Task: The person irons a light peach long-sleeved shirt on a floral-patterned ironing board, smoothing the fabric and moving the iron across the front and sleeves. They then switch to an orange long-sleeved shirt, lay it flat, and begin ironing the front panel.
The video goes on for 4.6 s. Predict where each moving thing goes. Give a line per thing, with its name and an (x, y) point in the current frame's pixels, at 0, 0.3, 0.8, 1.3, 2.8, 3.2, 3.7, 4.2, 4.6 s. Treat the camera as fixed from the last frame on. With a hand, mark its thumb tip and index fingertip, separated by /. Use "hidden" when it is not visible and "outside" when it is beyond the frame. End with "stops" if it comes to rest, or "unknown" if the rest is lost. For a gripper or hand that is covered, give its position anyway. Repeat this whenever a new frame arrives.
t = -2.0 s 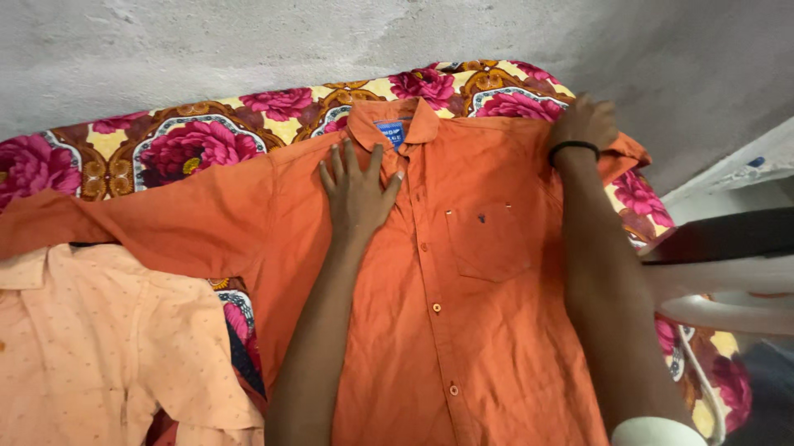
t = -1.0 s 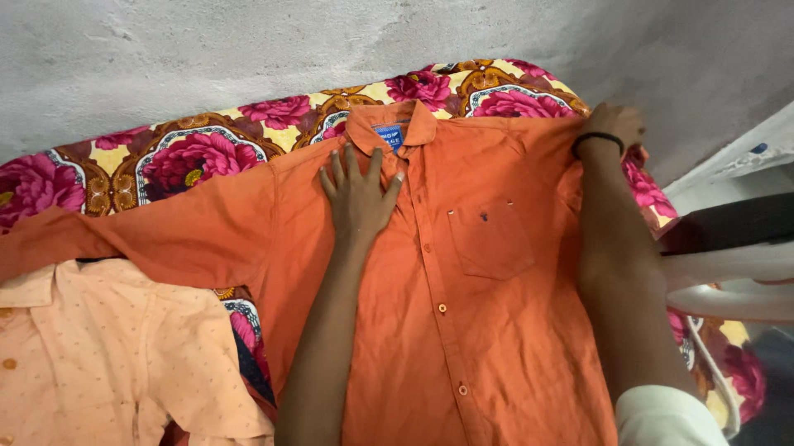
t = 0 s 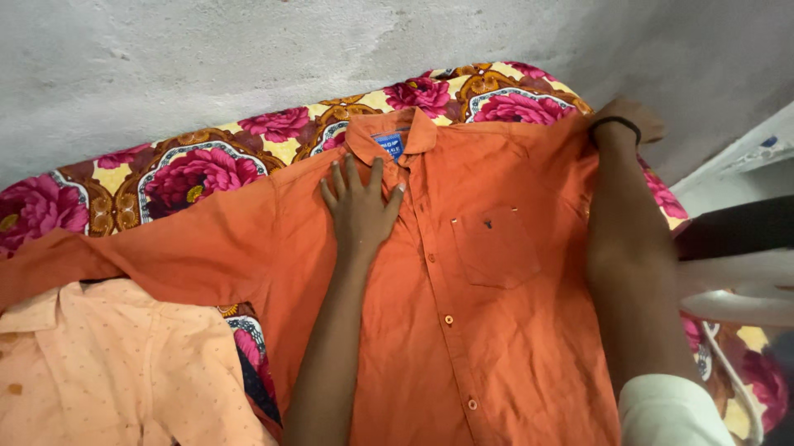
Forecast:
left hand: (400, 185)/(376, 156) (401, 185)/(377, 157) (399, 186)/(375, 158) (398, 188)/(374, 160) (396, 195)/(372, 163) (389, 180)/(372, 156) (372, 149)/(381, 141) (388, 148)/(383, 143) (416, 202)/(401, 166)
right hand: (606, 115)/(620, 115) (616, 91)/(630, 78) (619, 120)/(627, 125) (619, 114)/(625, 132) (574, 102)/(581, 105) (417, 151)/(409, 118) (405, 143)/(408, 122) (400, 159)/(409, 122) (423, 192)/(428, 166)

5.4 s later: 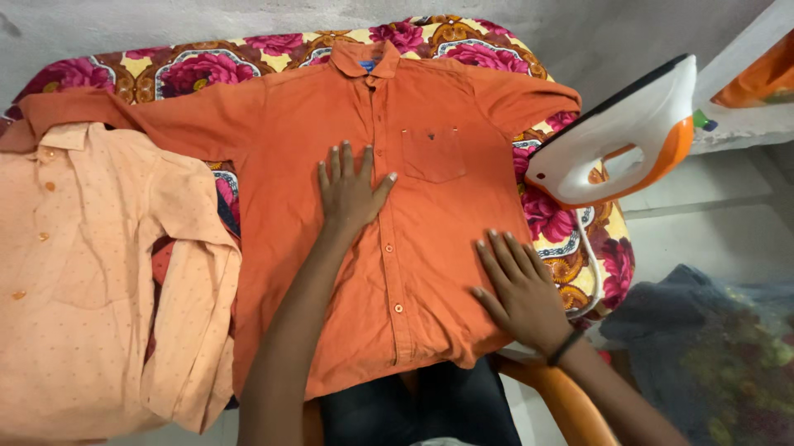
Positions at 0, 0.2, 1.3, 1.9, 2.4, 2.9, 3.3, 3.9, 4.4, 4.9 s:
white and orange iron: (623, 146) (623, 146) (500, 250) (495, 152) (552, 335) (459, 212) (434, 141) (456, 309) (438, 239) (421, 146)
left hand: (393, 177)/(364, 145) (391, 178)/(365, 140) (439, 240)/(437, 184) (441, 244)/(436, 186) (443, 244)/(438, 186) (422, 270)/(396, 181) (423, 265)/(396, 174) (395, 192)/(390, 163) (392, 196)/(385, 165) (388, 196)/(379, 160)
right hand: (473, 289)/(480, 239) (509, 304)/(511, 268) (492, 213)/(518, 225) (489, 114)/(499, 91) (548, 311)/(562, 256) (452, 179)/(463, 145) (428, 99)/(431, 74) (449, 282)/(451, 236) (429, 202)/(438, 166) (406, 94)/(425, 68)

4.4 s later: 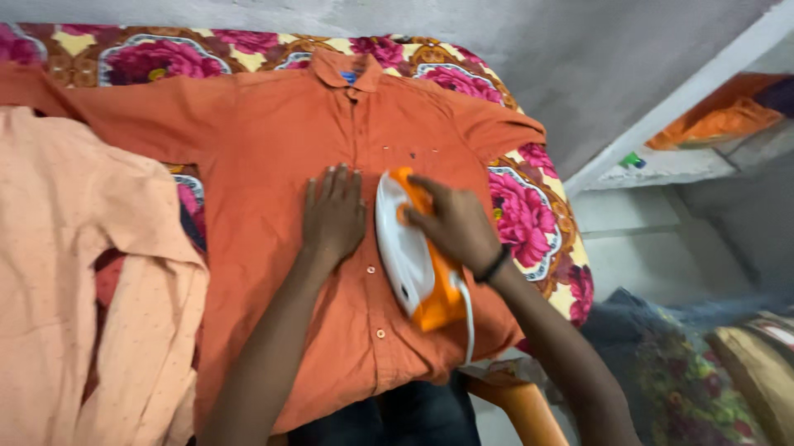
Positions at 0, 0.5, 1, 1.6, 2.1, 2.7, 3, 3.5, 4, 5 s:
white and orange iron: (417, 250) (389, 153) (423, 238) (454, 358) (396, 155) (443, 277) (486, 378) (488, 242) (456, 143) (518, 331)
left hand: (361, 203)/(352, 171) (357, 203)/(348, 167) (357, 185)/(349, 156) (357, 185)/(347, 154) (357, 183)/(346, 155) (359, 182)/(348, 153) (361, 180)/(350, 151) (378, 187)/(358, 143) (384, 200)/(360, 154) (383, 201)/(361, 153)
right hand: (407, 212)/(414, 177) (375, 100)/(393, 75) (413, 208)/(414, 160) (459, 338)/(444, 258) (393, 120)/(403, 88) (441, 255)/(446, 215) (500, 380)/(495, 318) (497, 222)/(512, 187) (458, 120)/(474, 94) (537, 355)/(551, 285)

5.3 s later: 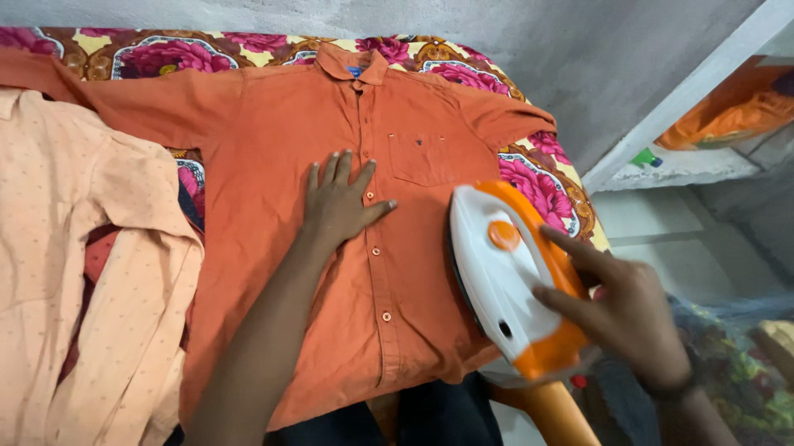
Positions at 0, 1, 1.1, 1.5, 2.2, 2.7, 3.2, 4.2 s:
white and orange iron: (515, 279) (417, 99) (426, 106) (511, 215) (463, 241) (394, 123) (396, 128) (454, 265)
left hand: (393, 206)/(370, 160) (383, 208)/(362, 162) (385, 208)/(363, 162) (388, 206)/(368, 160) (388, 207)/(368, 163) (381, 206)/(361, 162) (370, 192)/(352, 152) (360, 186)/(351, 159)
right hand: (537, 292)/(547, 228) (426, 98)/(425, 56) (434, 102)/(432, 59) (528, 221)/(532, 169) (483, 250)/(483, 198) (400, 119)/(402, 85) (402, 126)/(402, 94) (460, 262)/(466, 195)

